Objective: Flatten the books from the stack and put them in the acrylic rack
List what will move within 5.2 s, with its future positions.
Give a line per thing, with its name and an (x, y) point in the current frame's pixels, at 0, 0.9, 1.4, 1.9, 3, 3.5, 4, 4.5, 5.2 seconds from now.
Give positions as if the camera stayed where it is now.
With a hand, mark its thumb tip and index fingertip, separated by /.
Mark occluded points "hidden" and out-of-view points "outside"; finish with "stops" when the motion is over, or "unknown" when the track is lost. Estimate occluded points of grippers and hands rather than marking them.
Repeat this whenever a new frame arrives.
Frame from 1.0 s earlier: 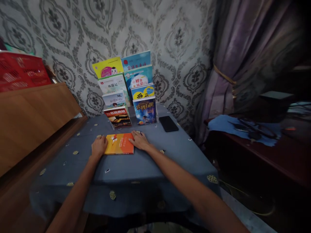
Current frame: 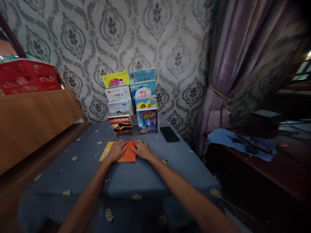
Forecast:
orange and yellow paperback book: (119, 151) (123, 153) (122, 158) (116, 158) stops
left hand: (126, 147)/(126, 142) (113, 146)/(114, 143) (124, 136)/(121, 141) (129, 136)/(125, 139) (123, 143)/(123, 144) (131, 153)/(129, 148) (130, 152)/(128, 149) (131, 153)/(128, 149) (108, 155)/(108, 152)
right hand: (131, 147)/(132, 141) (132, 147)/(132, 142) (133, 163)/(133, 168) (115, 178)/(111, 176) (132, 144)/(128, 142) (135, 141)/(131, 142) (135, 141)/(131, 142) (135, 141)/(131, 142) (130, 151)/(130, 153)

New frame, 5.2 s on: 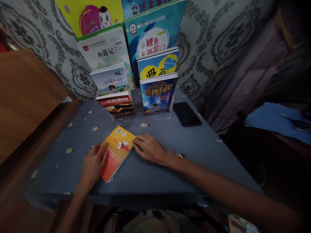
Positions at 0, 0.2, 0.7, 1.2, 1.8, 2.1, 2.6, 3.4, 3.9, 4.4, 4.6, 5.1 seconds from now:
orange and yellow paperback book: (116, 151) (117, 147) (122, 139) stops
left hand: (106, 151)/(106, 144) (111, 147)/(109, 143) (123, 151)/(121, 142) (127, 161)/(130, 150) (128, 162)/(130, 150) (124, 152)/(128, 145) (130, 129)/(135, 121) (123, 126)/(125, 122) (121, 127)/(123, 122) (116, 127)/(115, 123) (112, 125)/(113, 122) (110, 125)/(110, 123)
right hand: (134, 144)/(133, 146) (135, 137)/(132, 138) (133, 135)/(130, 129) (129, 148)/(126, 137) (127, 157)/(126, 137) (127, 157)/(126, 136) (127, 158)/(128, 130) (122, 141)/(127, 123) (122, 154)/(128, 134) (123, 152)/(128, 133) (122, 150)/(127, 131) (122, 150)/(126, 132)

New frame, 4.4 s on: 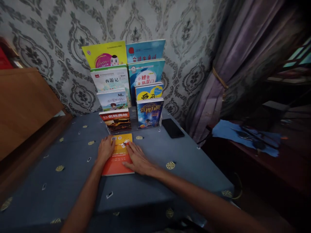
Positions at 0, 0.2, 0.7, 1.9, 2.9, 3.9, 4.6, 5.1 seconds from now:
orange and yellow paperback book: (119, 153) (119, 153) (119, 153) (121, 156) (124, 189) (115, 137) (116, 122) (116, 112)
left hand: (113, 139)/(113, 136) (109, 138)/(111, 135) (108, 137)/(107, 136) (116, 159)/(113, 148) (106, 217)/(113, 189) (100, 134)/(107, 137) (103, 118)/(108, 119) (102, 110)/(106, 111)
right hand: (122, 163)/(125, 145) (121, 161)/(125, 143) (121, 161)/(124, 144) (124, 163)/(122, 148) (143, 207)/(127, 189) (126, 137)/(125, 137) (125, 119)/(126, 119) (127, 110)/(125, 107)

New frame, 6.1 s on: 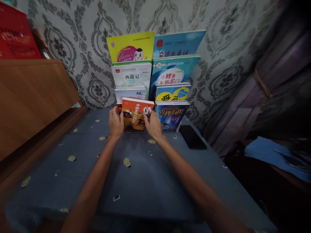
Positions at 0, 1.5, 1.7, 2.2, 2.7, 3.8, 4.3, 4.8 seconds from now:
orange and yellow paperback book: (137, 114) (133, 119) stops
left hand: (121, 112)/(118, 106) (121, 112)/(121, 114) (120, 112)/(121, 113) (120, 110)/(121, 111) (125, 112)/(121, 100) unknown
right hand: (145, 115)/(146, 114) (144, 121)/(144, 123) (143, 122)/(144, 123) (143, 123)/(144, 123) (142, 124)/(144, 123) (140, 116)/(141, 107) (138, 118)/(141, 108) (139, 119)/(141, 108)

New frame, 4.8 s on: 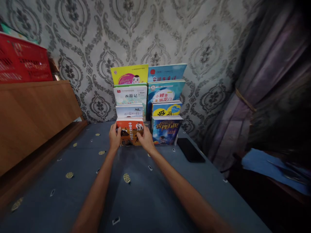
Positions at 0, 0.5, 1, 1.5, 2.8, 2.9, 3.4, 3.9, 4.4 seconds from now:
left hand: (120, 127)/(120, 122) (116, 129)/(117, 127) (118, 134)/(120, 132) (119, 142)/(122, 141) (118, 141)/(122, 139) (117, 139)/(121, 138) (119, 123)/(118, 118) stops
right hand: (138, 133)/(140, 122) (142, 141)/(143, 131) (143, 143)/(143, 132) (143, 153)/(138, 153) (147, 153)/(145, 154) (155, 153)/(152, 154) (142, 129)/(146, 122) (142, 121)/(142, 117) (142, 121)/(142, 116)

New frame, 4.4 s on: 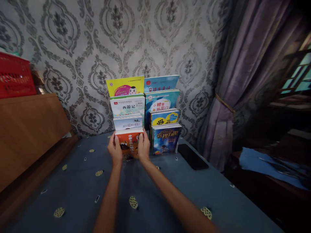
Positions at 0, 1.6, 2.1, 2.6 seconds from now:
right hand: (141, 133)/(141, 127) (137, 114)/(143, 106) (137, 106)/(143, 98) (144, 106)/(145, 96)

